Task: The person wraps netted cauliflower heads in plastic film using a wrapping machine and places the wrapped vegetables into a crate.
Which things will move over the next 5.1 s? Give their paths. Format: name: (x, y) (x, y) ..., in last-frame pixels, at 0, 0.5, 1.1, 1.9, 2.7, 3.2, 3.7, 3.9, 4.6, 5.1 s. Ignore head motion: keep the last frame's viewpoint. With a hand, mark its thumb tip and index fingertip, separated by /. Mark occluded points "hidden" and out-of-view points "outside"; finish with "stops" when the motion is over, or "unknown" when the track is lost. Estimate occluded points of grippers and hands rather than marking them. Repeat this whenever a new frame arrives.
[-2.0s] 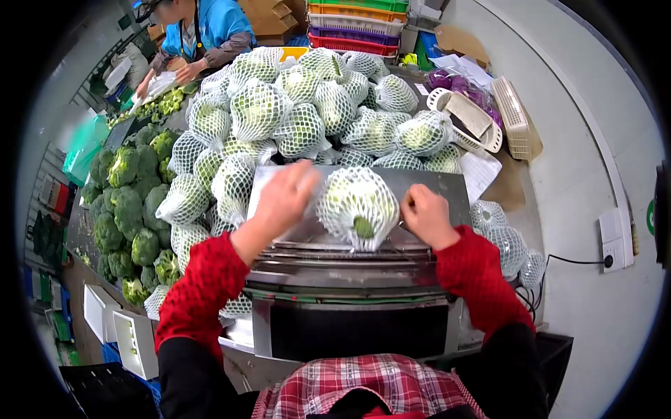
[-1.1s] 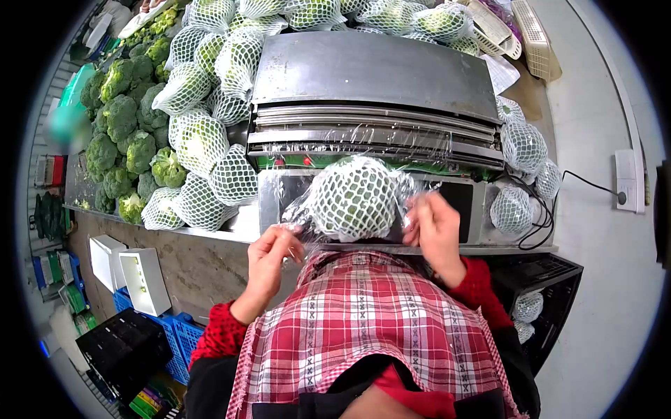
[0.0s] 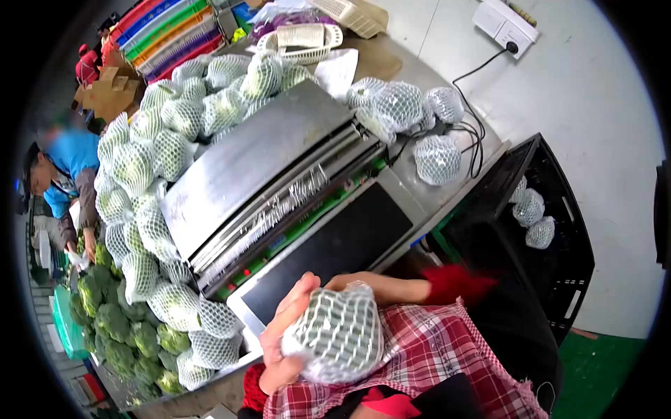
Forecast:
netted broccoli head: (335, 333) (440, 134) (418, 120) (398, 108) stops
netted broccoli head: (263, 75) (263, 75) (260, 74) (217, 171) (222, 169) (261, 244) (306, 307) (342, 315) (366, 371) (401, 218)
clear plastic film: (335, 330) hidden hidden (255, 217) (222, 171) (260, 242) (307, 302) (343, 308) (358, 365) hidden
left hand: (305, 358)/(315, 297) (408, 182)/(382, 125) (278, 134)/(265, 118) (192, 220)/(190, 223) (174, 188)/(170, 182) (248, 284)/(233, 261) (255, 353)/(275, 358) (303, 338)/(309, 347) (314, 366)/(340, 310) (410, 267)/(391, 208)
right hand: (354, 276)/(321, 287) (451, 98)/(416, 106) (253, 70)/(274, 50) (240, 131)/(246, 126) (255, 125)/(258, 120) (295, 234)/(277, 217) (361, 231)/(367, 249) (384, 274)/(390, 281) (328, 345)/(299, 344) (438, 186)/(406, 178)

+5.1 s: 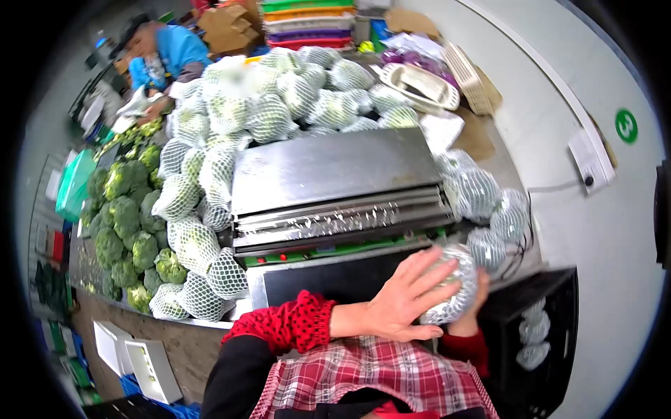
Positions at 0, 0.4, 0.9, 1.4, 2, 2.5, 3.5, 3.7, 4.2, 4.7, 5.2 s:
netted broccoli head: (448, 284) (473, 247) hidden hidden (465, 253) stops
netted broccoli head: (230, 108) (230, 106) (231, 118) (330, 167) (318, 157) (327, 161) (329, 162) (325, 170) (329, 284) (345, 336) (355, 383)
clear plastic film: hidden hidden hidden hidden hidden hidden (329, 161) (324, 168) (327, 280) (343, 331) (359, 381)
left hand: (436, 324)/(448, 272) (239, 93)/(207, 91) (223, 120)/(211, 129) (303, 135)/(305, 134) (300, 122)/(287, 108) (289, 137)/(291, 147) (286, 143)/(296, 124) (293, 171)/(301, 142) (285, 303)/(294, 299) (289, 337)/(292, 349) (364, 364)/(378, 339)
right hand: (480, 273)/(459, 254) (477, 235)/(494, 228) (240, 123)/(248, 100) (330, 136)/(332, 127) (334, 110)/(335, 96) (355, 134)/(354, 140) (360, 151)/(358, 138) (354, 165)/(344, 139) (388, 274)/(369, 285) (396, 318)/(395, 326) (344, 340)/(328, 338)

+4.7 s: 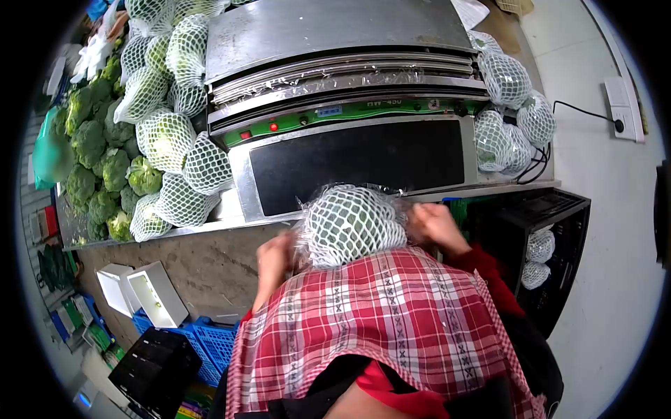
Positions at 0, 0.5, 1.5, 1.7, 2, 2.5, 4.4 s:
netted broccoli head: (351, 225) (362, 286) (518, 132) (531, 114) stops
clear plastic film: (351, 220) (390, 300) hidden hidden hidden hidden (335, 11)
left hand: (285, 231)/(290, 246) (409, 280)/(425, 239) outside outside outside outside (193, 19)/(185, 44)
right hand: (413, 205)/(410, 215) (368, 238)/(343, 234) outside outside outside outside (506, 34)/(511, 47)

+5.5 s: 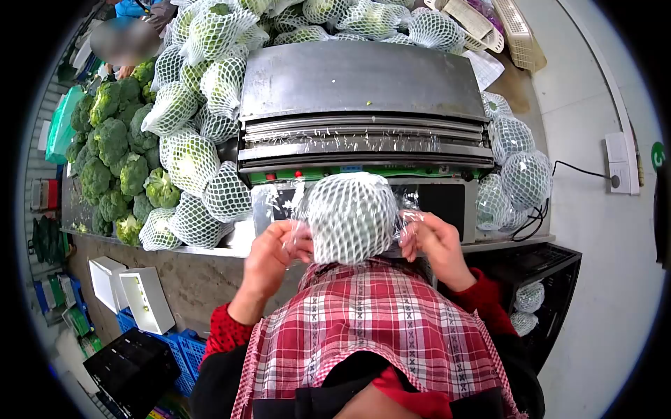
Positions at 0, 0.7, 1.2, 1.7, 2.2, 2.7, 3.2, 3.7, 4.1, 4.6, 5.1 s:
netted broccoli head: (351, 217) (357, 284) (406, 282) (527, 123) stops
netted broccoli head: (435, 29) (435, 29) (435, 29) (435, 29) (424, 23) (362, 68) (354, 63) (374, 74) (350, 68) (352, 75) (352, 75)
clear plastic film: (351, 215) (358, 285) hidden hidden hidden hidden hidden hidden hidden (352, 136) (361, 132)
left hand: (286, 231)/(299, 227) (364, 261)/(357, 256) (413, 297)/(428, 231) (404, 193)/(402, 181) (436, 121)/(432, 109) (336, 50)/(328, 54) (357, 79)/(317, 29) (368, 74)/(335, 46) (355, 86)/(328, 44) (267, 138)/(243, 145) (219, 125)/(220, 145)
right hand: (413, 223)/(399, 222) (356, 263)/(355, 260) (444, 282)/(422, 237) (542, 112)/(544, 122) (443, 37)/(428, 10) (390, 37)/(378, 52) (393, 70)/(392, 51) (407, 90)/(405, 58) (383, 79)/(383, 54) (430, 137)/(446, 147) (491, 143)/(498, 155)

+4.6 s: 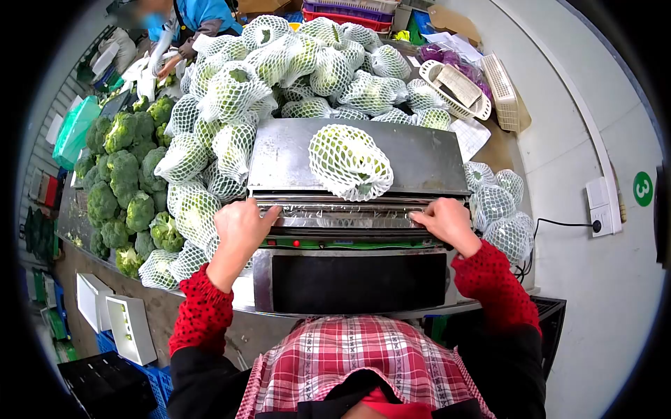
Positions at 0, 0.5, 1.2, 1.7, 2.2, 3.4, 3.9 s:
netted broccoli head: (349, 161) (349, 161) (350, 188) (340, 287) (339, 325) (517, 190) (514, 178)
clear plastic film: (346, 215) (354, 221) (351, 189) (343, 286) (340, 323) hidden hidden
left hand: (272, 209)/(250, 213) (237, 201)/(236, 217) (309, 198)/(321, 162) (285, 294)/(298, 293) (321, 324)/(320, 322) (376, 261)/(380, 258) (378, 231)/(379, 225)
right hand: (415, 215)/(429, 222) (464, 223)/(470, 233) (389, 200)/(384, 173) (407, 286)/(391, 290) (366, 324)/(361, 327) (531, 176)/(535, 186) (443, 125)/(446, 118)

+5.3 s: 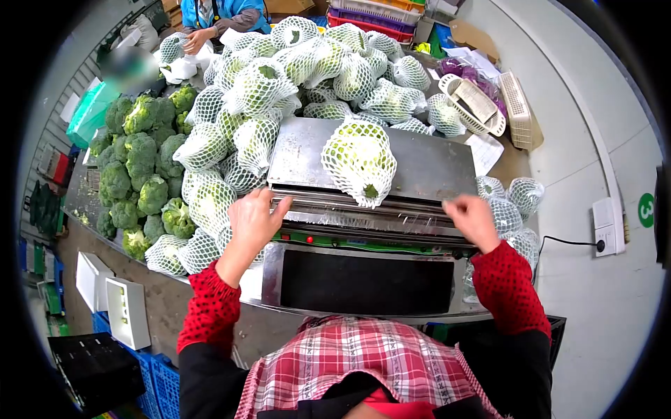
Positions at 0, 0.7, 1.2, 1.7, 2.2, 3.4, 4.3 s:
netted broccoli head: (359, 159) (367, 147) (369, 239) (351, 290) (348, 326) (511, 297) (549, 180)
clear plastic film: (362, 213) (363, 155) (368, 242) (348, 292) (342, 328) hidden hidden
left hand: (292, 199)/(275, 194) (318, 119)/(321, 111) (340, 262)/(335, 213) (247, 292)/(259, 303) (274, 314)/(265, 329) (466, 303)/(476, 261) (437, 249)/(437, 239)
right hand: (438, 203)/(446, 206) (409, 150)/(411, 146) (406, 257)/(399, 235) (428, 283)/(416, 295) (413, 325)/(408, 339) (501, 304)/(490, 267) (446, 143)/(455, 120)

